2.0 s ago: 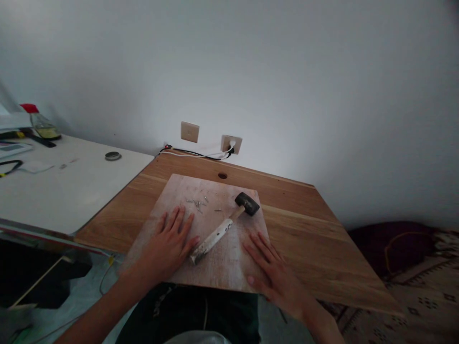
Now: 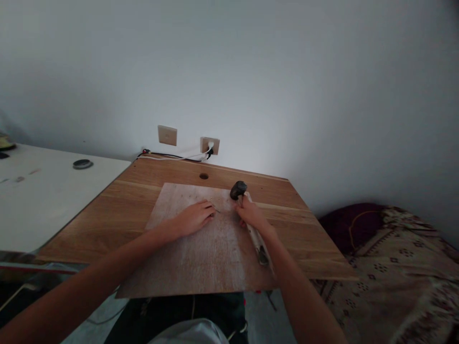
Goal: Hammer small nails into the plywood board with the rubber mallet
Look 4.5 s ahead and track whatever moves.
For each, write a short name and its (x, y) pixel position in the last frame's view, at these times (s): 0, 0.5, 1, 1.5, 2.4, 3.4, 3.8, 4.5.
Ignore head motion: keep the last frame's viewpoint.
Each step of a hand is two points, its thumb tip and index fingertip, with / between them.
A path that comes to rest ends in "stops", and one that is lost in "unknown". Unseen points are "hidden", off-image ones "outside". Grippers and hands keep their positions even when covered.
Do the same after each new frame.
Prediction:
small nail: (213, 216) (193, 186) (181, 191) (181, 191) (187, 190) (229, 191) (233, 192) (237, 196)
left hand: (213, 216)/(214, 220) (196, 185)/(192, 183) (182, 193)/(181, 194) (181, 193)/(182, 193) (186, 192)/(185, 192) (228, 194)/(228, 193) (232, 195)/(233, 194) (235, 199)/(238, 198)
right hand: (236, 203)/(237, 199) (235, 197)/(235, 195) (237, 197)/(238, 197) (237, 196)/(237, 197) (236, 197)/(237, 194) (242, 196)/(242, 195) (246, 199)/(246, 198) (246, 199)/(247, 198)

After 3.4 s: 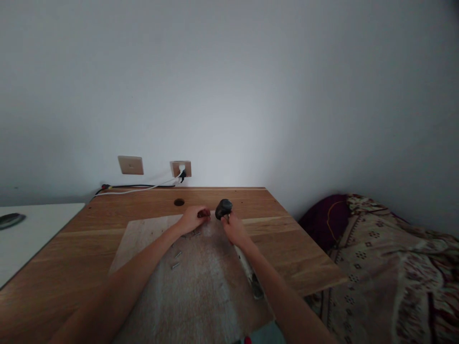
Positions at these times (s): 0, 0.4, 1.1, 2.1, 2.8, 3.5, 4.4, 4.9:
rubber mallet with white handle: (238, 247) (241, 248) (242, 245) (242, 244) (239, 252) (238, 253) (224, 253) (224, 252)
small nail: (209, 216) (213, 216) (219, 220) (217, 218) hidden hidden hidden hidden
small nail: hidden hidden hidden hidden (204, 235) (208, 218) stops
left hand: (209, 219)/(209, 218) (212, 219)/(214, 217) (216, 223)/(219, 222) (217, 224)/(217, 212) (199, 238)/(199, 235) (209, 223)/(209, 220) (207, 226)/(211, 215) (206, 226)/(210, 214)
right hand: (223, 218)/(224, 216) (228, 220)/(228, 219) (227, 220)/(229, 219) (223, 215)/(224, 211) (226, 222)/(227, 219) (225, 222)/(228, 221) (214, 219)/(215, 212) (210, 223)/(214, 211)

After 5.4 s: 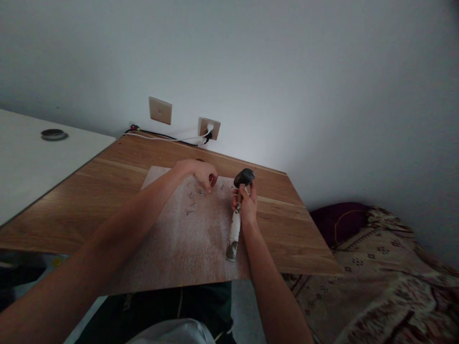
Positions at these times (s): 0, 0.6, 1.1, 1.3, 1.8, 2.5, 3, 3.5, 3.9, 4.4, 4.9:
rubber mallet with white handle: (237, 212) (237, 213) (237, 212) (229, 212) (232, 211) (236, 212) (237, 211) (236, 211) (227, 208) (219, 211) (219, 212)
small nail: (211, 190) (213, 182) (215, 184) (216, 183) (217, 183) hidden hidden hidden hidden hidden hidden
small nail: hidden hidden hidden hidden hidden (202, 192) (207, 183) stops
left hand: (207, 193)/(209, 188) (208, 183)/(212, 183) (213, 189)/(213, 186) (212, 189)/(218, 183) (211, 189)/(217, 183) (199, 193)/(200, 193) (207, 186)/(206, 184) (206, 186)/(206, 184) (205, 187)/(206, 186) (205, 187)/(210, 179) (205, 187)/(210, 177)
right hand: (239, 184)/(244, 181) (239, 184)/(243, 185) (237, 187)/(240, 180) (227, 188)/(230, 175) (231, 185)/(236, 175) (238, 185)/(244, 184) (239, 186)/(245, 185) (237, 187)/(244, 179) (225, 182)/(231, 173) (217, 186)/(224, 170) (214, 188)/(218, 174)

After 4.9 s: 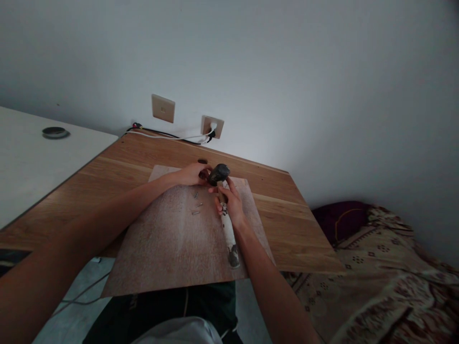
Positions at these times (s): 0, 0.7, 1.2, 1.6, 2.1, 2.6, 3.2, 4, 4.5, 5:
rubber mallet with white handle: (224, 211) (228, 210) (228, 210) (228, 210) (227, 211) (217, 210) (215, 210) (220, 209) (211, 203) (212, 207)
small nail: hidden (199, 196) (204, 186) (207, 178) (203, 182) (199, 181) (199, 180) hidden hidden hidden
small nail: hidden hidden hidden hidden hidden hidden hidden (200, 187) (194, 181) (193, 181)
left hand: (209, 185)/(214, 176) (199, 196)/(204, 187) (203, 191)/(204, 191) (204, 181)/(205, 182) (199, 185)/(201, 185) (199, 186)/(208, 179) (201, 186)/(208, 177) (197, 187)/(204, 189) (191, 182)/(196, 182) (190, 182)/(194, 183)
right hand: (219, 187)/(223, 173) (227, 186)/(233, 171) (225, 186)/(232, 172) (226, 186)/(232, 172) (223, 187)/(229, 172) (210, 182)/(215, 166) (208, 187)/(213, 170) (217, 184)/(223, 169) (208, 177)/(214, 162) (207, 181)/(214, 165)

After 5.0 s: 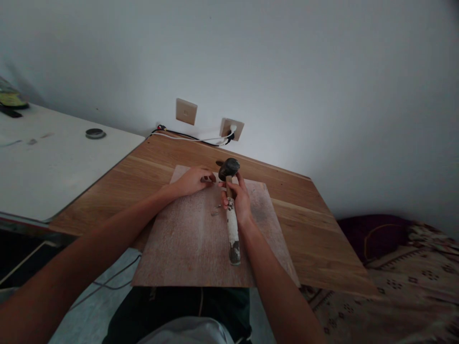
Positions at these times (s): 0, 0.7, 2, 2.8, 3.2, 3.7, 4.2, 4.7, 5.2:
rubber mallet with white handle: (231, 208) (228, 211) (239, 210) (239, 213) (240, 214) (240, 215) (235, 223) (236, 224) (232, 207)
small nail: hidden hidden hidden (220, 218) (218, 219) (205, 176) stops
left hand: (209, 182)/(213, 184) (209, 183)/(215, 172) (219, 208)/(223, 205) (218, 222)/(219, 221) (212, 219)/(216, 221) (205, 178)/(207, 176) (205, 177)/(205, 177) (202, 181)/(205, 182) (203, 182)/(207, 175)
right hand: (227, 182)/(233, 167) (221, 186)/(226, 169) (229, 181)/(237, 169) (227, 186)/(231, 171) (226, 187)/(230, 172) (223, 190)/(225, 177) (213, 200)/(222, 193) (215, 196)/(221, 203) (213, 181)/(218, 190)

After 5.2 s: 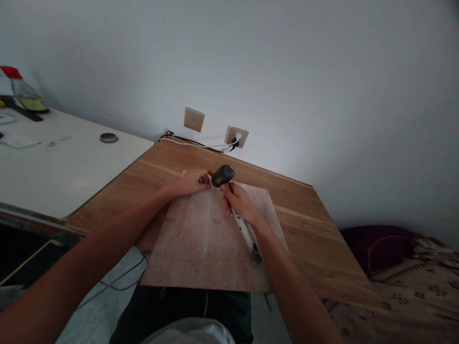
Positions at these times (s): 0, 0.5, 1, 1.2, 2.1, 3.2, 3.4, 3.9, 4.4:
rubber mallet with white handle: (237, 212) (236, 209) (236, 209) (236, 210) (235, 210) (235, 211) (234, 212) (234, 212) (253, 239)
left hand: (208, 187)/(212, 180) (208, 187)/(213, 179) (208, 187)/(212, 180) (209, 187)/(213, 180) (209, 187)/(213, 180) (210, 187)/(214, 179) (211, 188)/(214, 177) (209, 188)/(213, 178) (213, 227)/(215, 225)
right hand: (219, 185)/(224, 194) (217, 182)/(224, 191) (219, 185)/(224, 193) (221, 185)/(224, 192) (217, 185)/(223, 193) (218, 187)/(222, 194) (216, 189)/(221, 196) (216, 190)/(221, 197) (234, 211)/(237, 217)

